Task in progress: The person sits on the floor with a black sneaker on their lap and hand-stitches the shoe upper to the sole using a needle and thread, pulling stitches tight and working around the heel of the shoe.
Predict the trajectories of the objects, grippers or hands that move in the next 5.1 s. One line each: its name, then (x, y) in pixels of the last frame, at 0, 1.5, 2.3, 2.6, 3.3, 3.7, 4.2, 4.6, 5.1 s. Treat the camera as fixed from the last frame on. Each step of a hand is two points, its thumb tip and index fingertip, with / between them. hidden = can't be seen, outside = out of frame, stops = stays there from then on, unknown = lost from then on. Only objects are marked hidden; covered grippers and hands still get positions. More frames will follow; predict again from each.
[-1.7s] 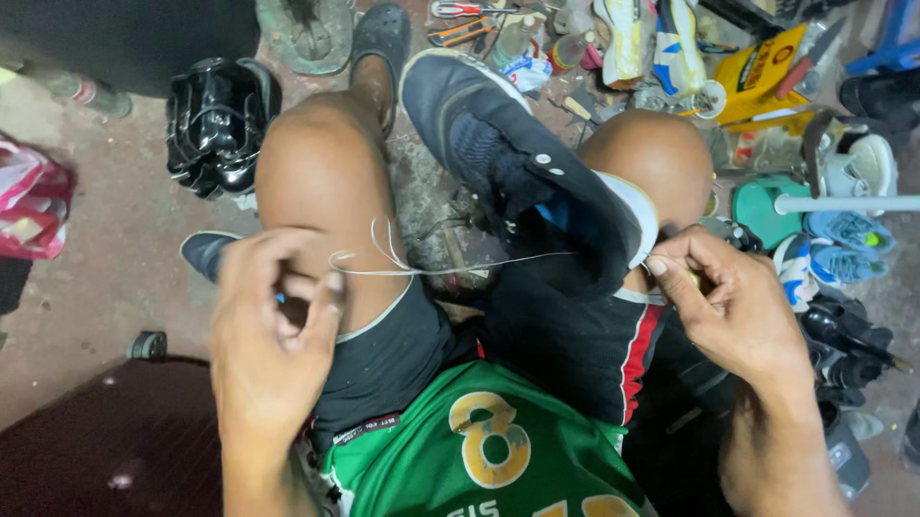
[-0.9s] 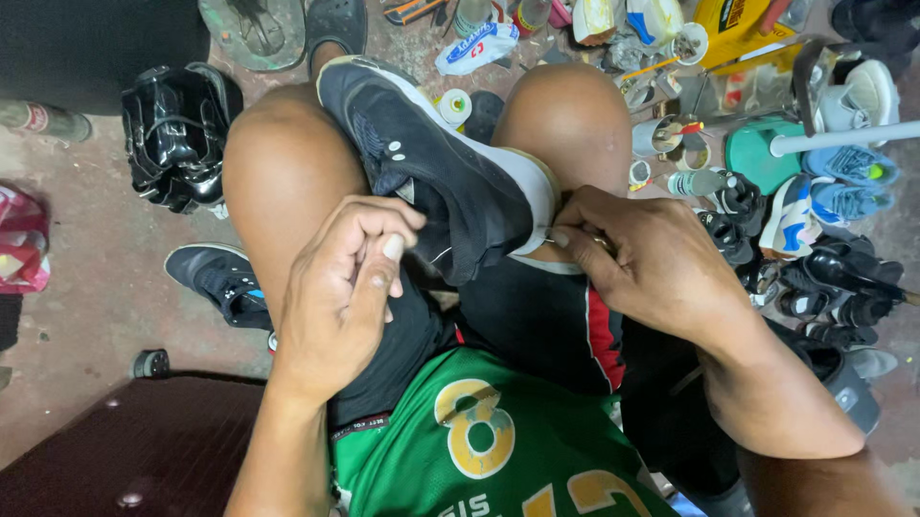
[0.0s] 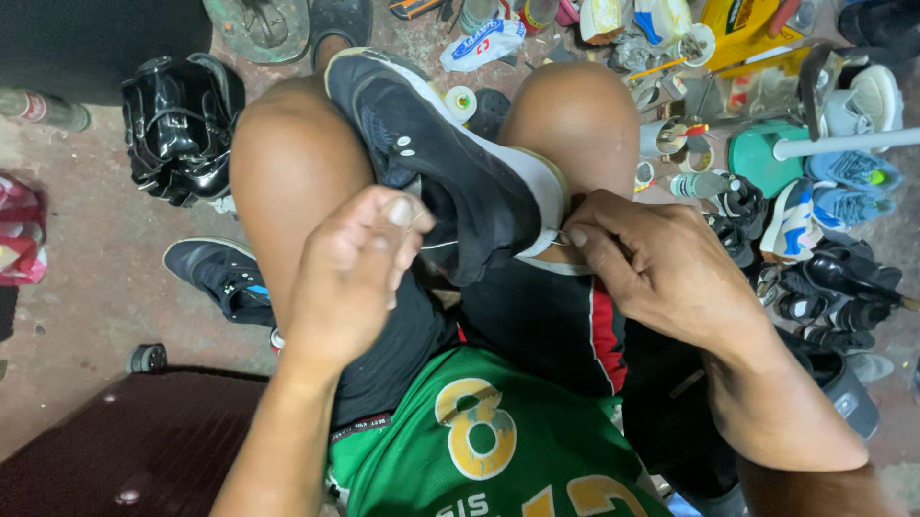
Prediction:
black sneaker with white sole: (448, 165) (450, 165) (464, 174) (476, 158) (480, 159) (460, 156) stops
stitching awl: (586, 241) hidden (641, 250) (610, 256) (560, 203) (537, 204) (588, 248) (607, 305) (742, 127)
white thread: (436, 246) hidden (566, 245) (561, 247) (515, 275) (506, 274) (489, 271) (527, 281) (592, 202)
left hand: (398, 212)/(423, 235) (474, 240)/(473, 244) (397, 235)/(396, 208) (560, 279)/(553, 250) (503, 289)/(520, 236) (489, 291)/(498, 237) (466, 286)/(472, 235) (519, 309)/(547, 220) (547, 326)/(513, 179)
right hand: (579, 234)/(577, 230) (564, 253)/(584, 243) (610, 246)/(650, 245) (581, 264)/(627, 253) (532, 204)/(543, 187) (525, 207)/(541, 196) (541, 258)/(554, 230) (582, 313)/(591, 303) (730, 127)/(751, 127)

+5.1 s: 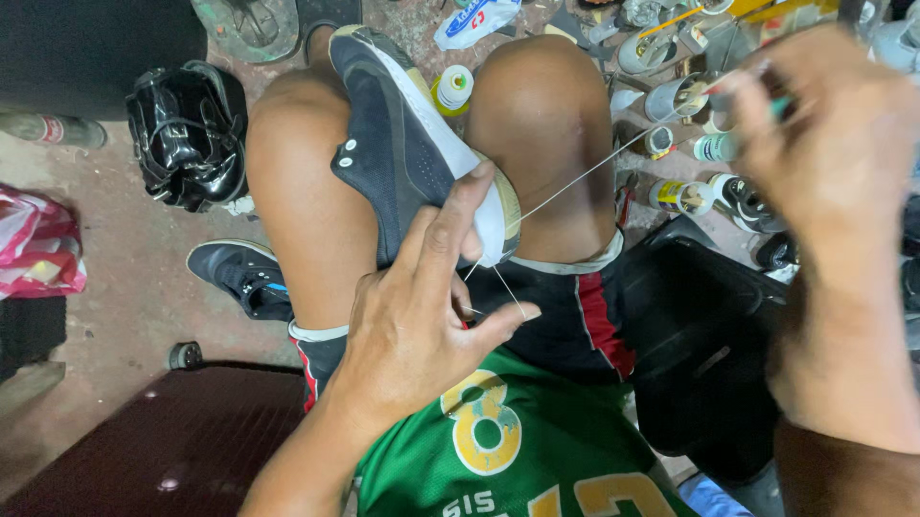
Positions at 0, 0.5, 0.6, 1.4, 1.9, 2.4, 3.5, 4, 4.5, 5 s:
black sneaker with white sole: (414, 151) (419, 154) (426, 149) (439, 156) (427, 160) (430, 163) (434, 178) (437, 178) (427, 177) (401, 143)
stitching awl: (747, 79) (533, 295) (530, 294) (591, 251) (566, 256) (561, 260) (583, 263) (640, 281) (556, 282) (504, 229)
white thread: (575, 181) (563, 201) (563, 203) (594, 132) (349, 263) (290, 263) (301, 270) (316, 275) (304, 272) (286, 250)
left hand: (532, 319)/(476, 165) (530, 312)/(475, 167) (504, 326)/(475, 214) (467, 262)/(445, 254) (256, 289)/(240, 290) (450, 254)/(446, 240) (457, 271)/(439, 267) (441, 257)/(452, 258) (465, 272)/(469, 245) (461, 251)/(455, 251)
right hand: (733, 81)/(758, 79) (558, 284)/(542, 252) (555, 278)/(535, 246) (522, 270)/(560, 209) (501, 273)/(533, 224) (500, 273)/(525, 229) (545, 290)/(562, 213) (655, 278)/(635, 283) (519, 266)/(536, 275) (475, 205)/(504, 224)

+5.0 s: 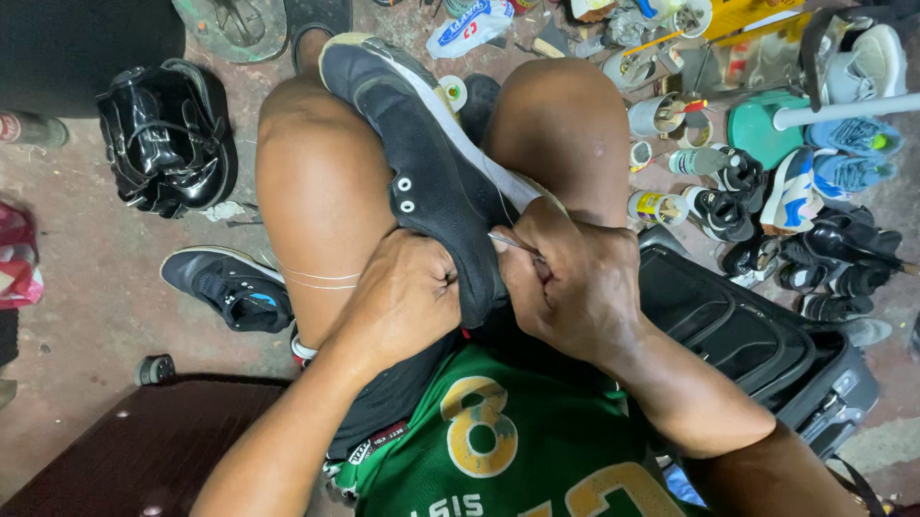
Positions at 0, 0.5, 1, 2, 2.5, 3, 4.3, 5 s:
black sneaker with white sole: (427, 169) (451, 194) (461, 186) (456, 187) (450, 184) (447, 180) (447, 191) (445, 193)
stitching awl: (529, 256) (664, 228) (631, 303) (581, 291) (562, 283) hidden (564, 285) (581, 280)
white thread: (319, 279) (598, 237) (367, 318) (367, 318) (367, 318) (348, 314) (332, 330) (343, 330)
left hand: (481, 274)/(473, 273) (465, 318)/(461, 285) (513, 278)/(490, 253) (521, 287)/(494, 269) (531, 275)/(511, 276) (457, 301)/(439, 303) (452, 263)/(432, 277) (494, 292)/(496, 272)
right hand: (501, 232)/(528, 252) (700, 200)/(686, 223) (621, 301)/(607, 273) (607, 317)/(583, 279) (603, 316)/(582, 293) (563, 294)/(568, 283) (572, 293)/(579, 282) (585, 304)/(580, 285)

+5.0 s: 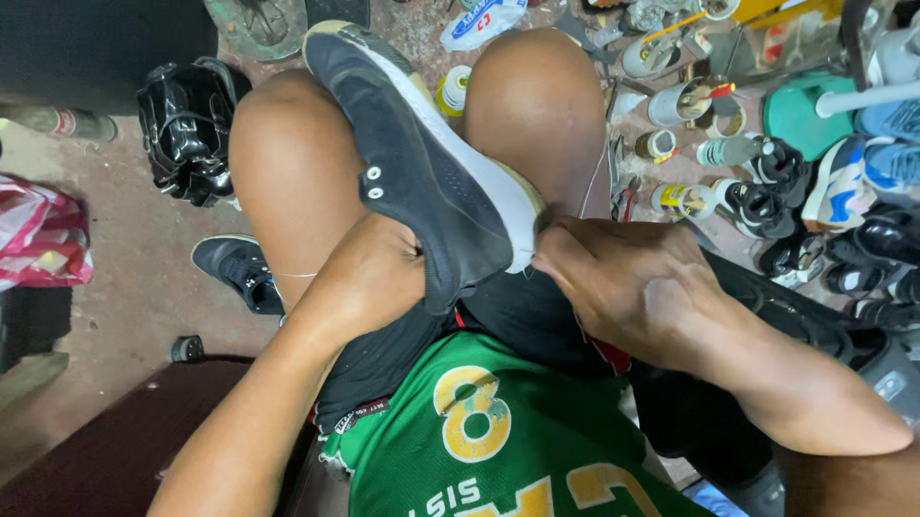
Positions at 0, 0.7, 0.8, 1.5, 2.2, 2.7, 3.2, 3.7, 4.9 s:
stitching awl: (555, 244) (573, 240) (600, 234) (585, 254) (611, 313) (562, 279) (582, 285) (605, 292) (550, 268)
white thread: (295, 274) (291, 282) (562, 231) (555, 259) (500, 293) (520, 308) (508, 300) (546, 279) (387, 267)
left hand: (467, 258)/(473, 239) (446, 250)/(438, 255) (464, 252)/(450, 255) (527, 298)/(509, 277) (467, 321)/(498, 216) (540, 343)/(500, 192) (540, 329)/(481, 180) (354, 274)/(358, 254) (386, 258)/(335, 298)
right hand: (559, 269)/(551, 248) (561, 248)/(615, 239) (572, 254)/(644, 228) (563, 272)/(628, 266) (574, 332)/(585, 318) (547, 268)/(549, 263) (666, 230)/(657, 201) (625, 310)/(604, 251) (492, 290)/(525, 237)

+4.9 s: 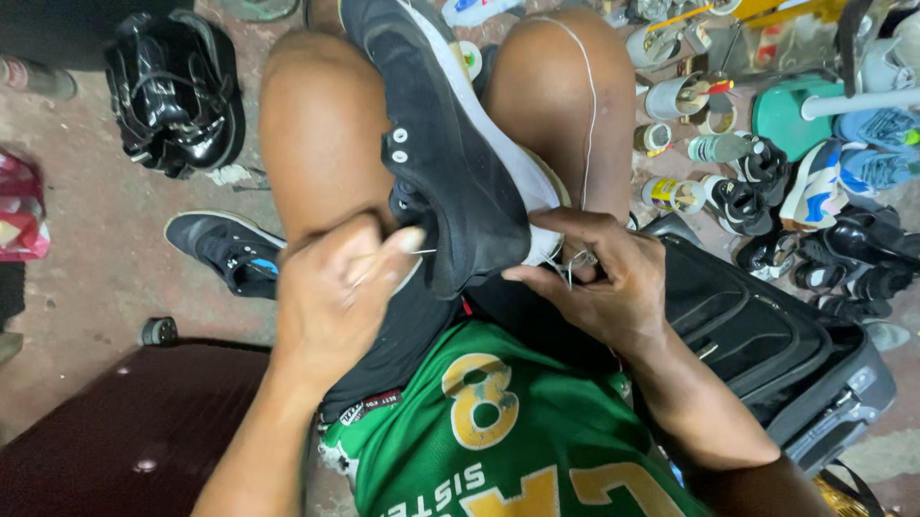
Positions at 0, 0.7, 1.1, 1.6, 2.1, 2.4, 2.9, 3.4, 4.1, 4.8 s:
black sneaker with white sole: (453, 151) (458, 150) (458, 152) (461, 156) (465, 153) (468, 151) (435, 125) (455, 153) (473, 109) (463, 117)
stitching awl: (575, 258) (572, 254) (570, 255) (589, 259) (644, 256) (563, 266) (537, 216) (649, 209) (642, 268) (595, 261)
white thread: (417, 253) (315, 234) (313, 229) (317, 241) (536, 62) (486, 185) (470, 164) (556, 157) hidden hidden
left hand: (405, 242)/(349, 282) (425, 249)/(426, 235) (435, 251)/(414, 255) (451, 247)/(433, 248) (442, 249)/(450, 244) (487, 255)/(482, 247) (441, 236)/(427, 248) (484, 260)/(461, 237) (506, 230)/(480, 216) (504, 230)/(482, 216)
right hand: (512, 278)/(552, 225) (508, 270)/(540, 215) (529, 306)/(555, 186) (558, 275)/(569, 249) (662, 254)/(641, 267) (528, 252)/(554, 268) (502, 190)/(535, 211) (667, 158)/(641, 174) (617, 256)/(602, 225) (585, 256)/(561, 226)

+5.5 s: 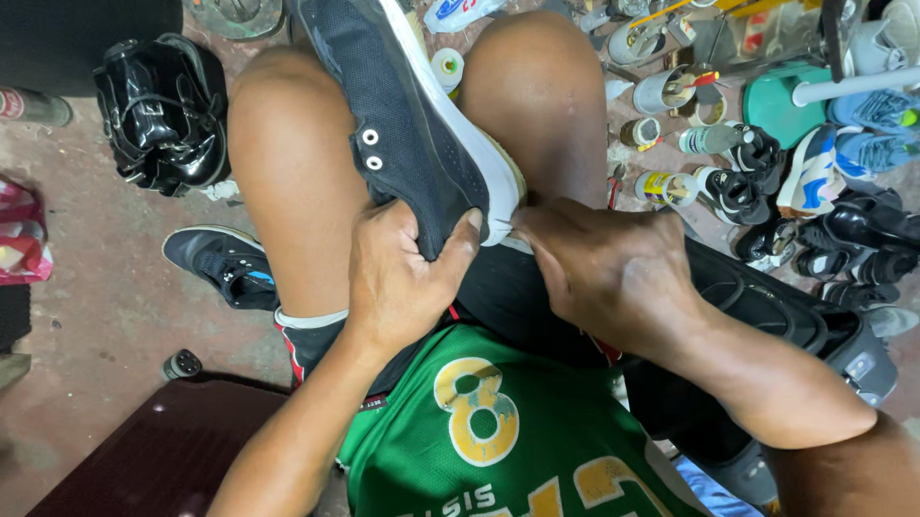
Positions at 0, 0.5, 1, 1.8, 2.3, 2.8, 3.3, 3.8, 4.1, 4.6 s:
black sneaker with white sole: (417, 122) (406, 125) (451, 139) (401, 140) (405, 141) (419, 148) (416, 137) (424, 148) (427, 125) (433, 132)
stitching awl: (513, 227) (567, 226) (616, 226) hidden hidden hidden (574, 215) (624, 245) (604, 244) (545, 304)
white thread: hidden hidden (349, 268) (407, 232) (473, 253) (531, 271) (583, 286) (539, 237) (528, 235) (492, 259)
left hand: (476, 219)/(455, 230) (470, 214)/(424, 221) (299, 297)/(225, 252) (390, 216)/(400, 204) (406, 229)/(413, 229) (415, 237)/(413, 243) (420, 229)/(417, 238) (387, 259)/(378, 241) (528, 254)/(525, 238) (476, 272)/(479, 197)
right hand: (540, 237)/(523, 223) (502, 233)/(513, 229) (584, 218)/(587, 221) (533, 223)/(533, 214) (530, 237)/(526, 228) (563, 256)/(542, 225) (547, 233)/(604, 219) (577, 235)/(615, 230) (559, 246)/(603, 233) (509, 313)/(526, 272)

